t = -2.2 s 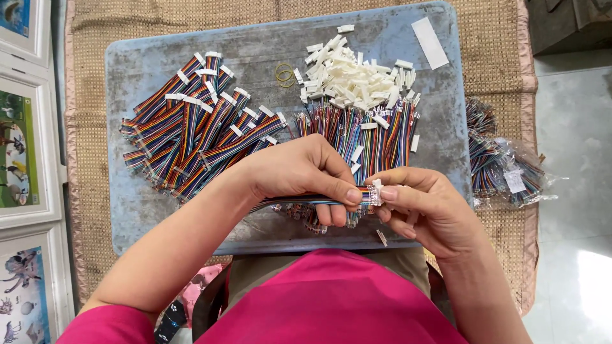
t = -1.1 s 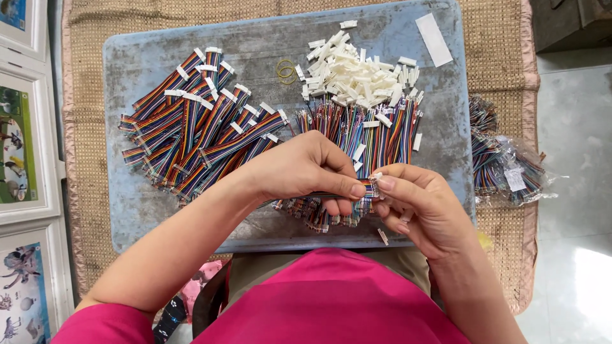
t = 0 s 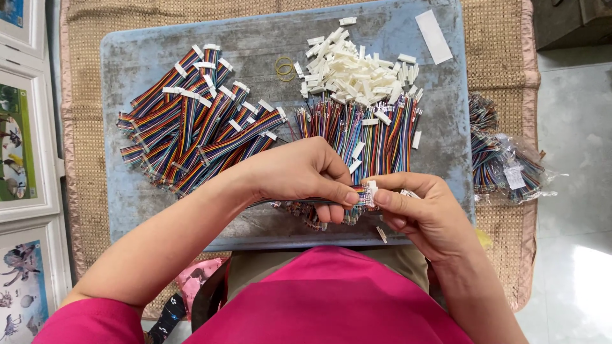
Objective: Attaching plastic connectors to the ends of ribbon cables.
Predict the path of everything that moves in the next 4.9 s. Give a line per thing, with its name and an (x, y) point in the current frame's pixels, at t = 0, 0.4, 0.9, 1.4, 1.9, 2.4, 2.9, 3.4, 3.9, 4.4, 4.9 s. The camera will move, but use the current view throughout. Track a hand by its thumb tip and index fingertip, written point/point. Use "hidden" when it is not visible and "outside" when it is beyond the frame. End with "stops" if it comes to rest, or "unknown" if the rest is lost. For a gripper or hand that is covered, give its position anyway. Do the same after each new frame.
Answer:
rainbow ribbon cable: (306, 201) (305, 202) (353, 189) (337, 185) (338, 185) (343, 188) (335, 189) (234, 148) (237, 142) stops
rainbow ribbon cable: hidden hidden hidden hidden hidden hidden hidden hidden (414, 156) (383, 129) (362, 152)
white plastic connector: (372, 192) (369, 192) (368, 192) (361, 189) (360, 186) (361, 188) (354, 188) (267, 108) stops
handful of white plastic connectors: (408, 195) (405, 194) (405, 198) (396, 199) (393, 198) (396, 198) (387, 198) (440, 200) (428, 205) (415, 210) (404, 222)
left hand: (353, 201)/(351, 208) (350, 201)/(350, 207) (353, 201)/(356, 213) (351, 193)/(343, 209) (350, 191)/(341, 206) (346, 190)/(340, 202) (343, 190)/(331, 198) (306, 153)/(308, 128) (393, 190)/(407, 182) (395, 181)/(402, 173) (365, 127)/(378, 124)
right hand: (377, 196)/(369, 181) (373, 195)/(368, 184) (366, 198)/(368, 186) (360, 196)/(360, 185) (361, 187)/(359, 179) (362, 190)/(360, 181) (357, 190)/(353, 182) (401, 192)/(418, 187) (418, 201)/(419, 212) (381, 198)/(374, 197) (371, 215)/(372, 231)

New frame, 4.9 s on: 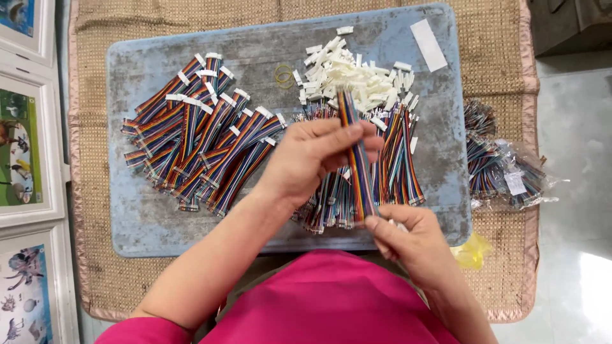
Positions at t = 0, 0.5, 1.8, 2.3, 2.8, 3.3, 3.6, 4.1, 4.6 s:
rainbow ribbon cable: (357, 158) (353, 215) (339, 214) (336, 215) (335, 214) (333, 219) (329, 219) (320, 202) (325, 208)
handful of white plastic connectors: (399, 226) hidden hidden hidden hidden hidden hidden (388, 198) (385, 224)
left hand: (359, 133)/(372, 131) (392, 195)/(385, 208) (378, 197)/(380, 195) (373, 195)/(375, 195) (373, 196)/(375, 195) (372, 204)/(373, 205) (372, 203)/(372, 206) (354, 180)/(360, 181) (359, 213)/(365, 210)
right hand: (367, 219)/(368, 235) (398, 164)/(384, 167) (390, 176)/(375, 175) (392, 176)/(379, 178) (391, 177)/(382, 192) (381, 177)/(369, 183) (374, 178)/(368, 181) (390, 187)/(373, 168) (370, 199)/(361, 188)

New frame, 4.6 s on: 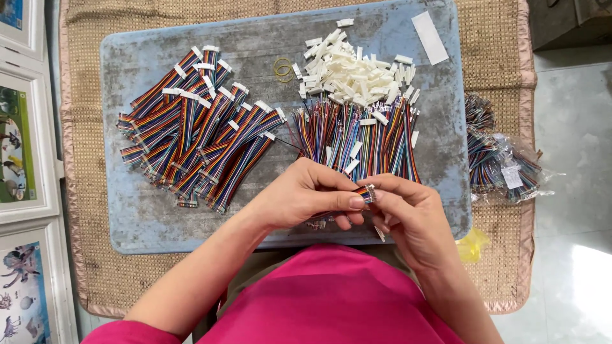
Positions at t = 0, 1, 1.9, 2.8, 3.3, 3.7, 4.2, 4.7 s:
rainbow ribbon cable: (327, 204) (308, 212) (307, 208) (313, 209) (316, 204) (312, 208) (338, 201) (342, 182)
handful of white plastic connectors: (387, 219) (402, 204) (403, 204) (399, 201) (404, 204) (401, 199) (395, 200) (393, 188)
left hand: (362, 208)/(368, 205) (351, 213)/(356, 213) (352, 212)/(357, 212) (361, 202)/(362, 210) (352, 193)/(357, 201) (355, 192)/(360, 200) (355, 192)/(354, 209) (357, 176)/(349, 194)
right hand: (372, 193)/(362, 182) (374, 210)/(367, 193) (375, 209)/(369, 193) (373, 197)/(372, 189) (372, 203)/(374, 193) (371, 202)/(370, 193) (365, 197)/(367, 189) (364, 184)/(365, 177)

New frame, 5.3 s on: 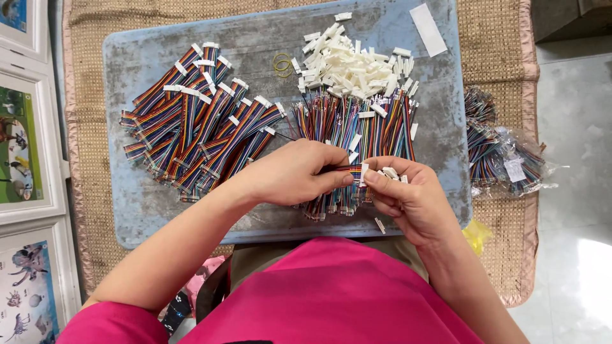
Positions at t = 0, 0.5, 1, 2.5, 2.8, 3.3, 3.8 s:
rainbow ribbon cable: (339, 170) (341, 171) (338, 169) (241, 137) stops
rainbow ribbon cable: hidden hidden hidden (378, 127) (355, 144) (358, 194) (348, 198)
white plastic connector: (363, 175) (367, 171) (360, 170) (256, 96) stops
handful of white plastic connectors: (392, 175) (396, 175) (395, 173) (405, 200) (396, 212) hidden hidden
left hand: (349, 173)/(337, 183) (352, 176)/(346, 183) (343, 167)/(342, 177) (389, 147)/(393, 153) (362, 104)/(373, 106) (393, 179)/(396, 176) (387, 178)/(387, 181)
right hand: (365, 175)/(362, 169) (367, 171)/(366, 165) (366, 166)/(368, 164) (368, 192)/(369, 198) (364, 208)/(354, 197) (398, 143)/(388, 150) (393, 141)/(378, 153)

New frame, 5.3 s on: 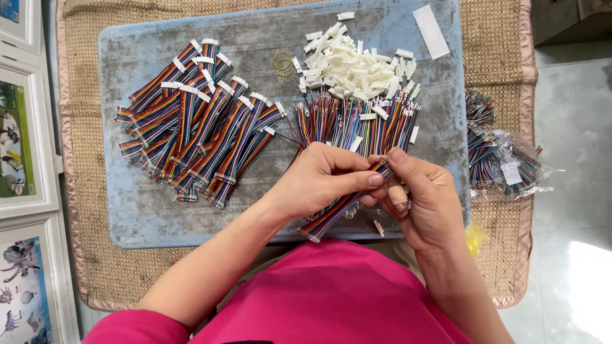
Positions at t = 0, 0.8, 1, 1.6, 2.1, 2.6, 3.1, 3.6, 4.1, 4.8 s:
rainbow ribbon cable: (343, 201) (343, 197) (334, 204) (328, 180) (335, 184) (308, 198) (309, 193) (308, 191) (307, 191) (324, 193)
white plastic connector: hidden hidden hidden hidden (369, 169) (373, 181) (376, 181) (377, 183) (374, 184) (372, 178)
handful of white plastic connectors: hidden hidden hidden (401, 180) (391, 195) (399, 203) (409, 201) (410, 201) (406, 203) (406, 194)
left hand: (380, 182)/(383, 184) (378, 176)/(383, 179) (377, 184)/(380, 184) (361, 162)/(368, 163) (369, 188)/(374, 190) (356, 192)/(361, 195) (355, 190)/(358, 195) stops
right hand: (393, 147)/(376, 168) (393, 149)/(371, 156) (387, 151)/(367, 159) (407, 165)/(386, 146) (377, 174)/(366, 159) (382, 186)/(369, 172) (382, 189)/(373, 172) (383, 191)/(374, 174) (381, 190)/(373, 174) (374, 184)/(375, 174)

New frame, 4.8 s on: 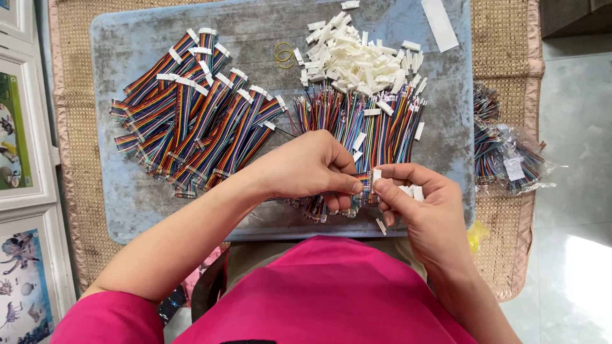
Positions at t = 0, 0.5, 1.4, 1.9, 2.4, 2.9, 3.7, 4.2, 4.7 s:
rainbow ribbon cable: (327, 193) (343, 191) (345, 177) (243, 120) (245, 138) stops
rainbow ribbon cable: hidden hidden hidden (403, 154) (401, 165) (398, 134) (357, 158) (355, 213) (351, 208)
white plastic connector: (377, 178) (370, 183) (368, 177) (255, 94) stops
handful of white plastic connectors: (411, 193) (404, 195) (398, 194) hidden hidden hidden hidden hidden (422, 221)
left hand: (358, 188)/(359, 193) (354, 188)/(352, 204) (355, 185)/(347, 201) (261, 116)/(252, 84) (388, 191)/(393, 185) (401, 188)/(400, 185) (358, 102)/(375, 101) (396, 195)/(386, 208) (393, 192)/(393, 194)
right hand: (378, 182)/(379, 172) (370, 187)/(370, 178) (367, 177)/(367, 170) (408, 182)/(404, 192) (430, 210)/(428, 221) (388, 198)/(386, 223) (362, 224)/(345, 229) (409, 165)/(388, 170) (414, 164)/(387, 171)

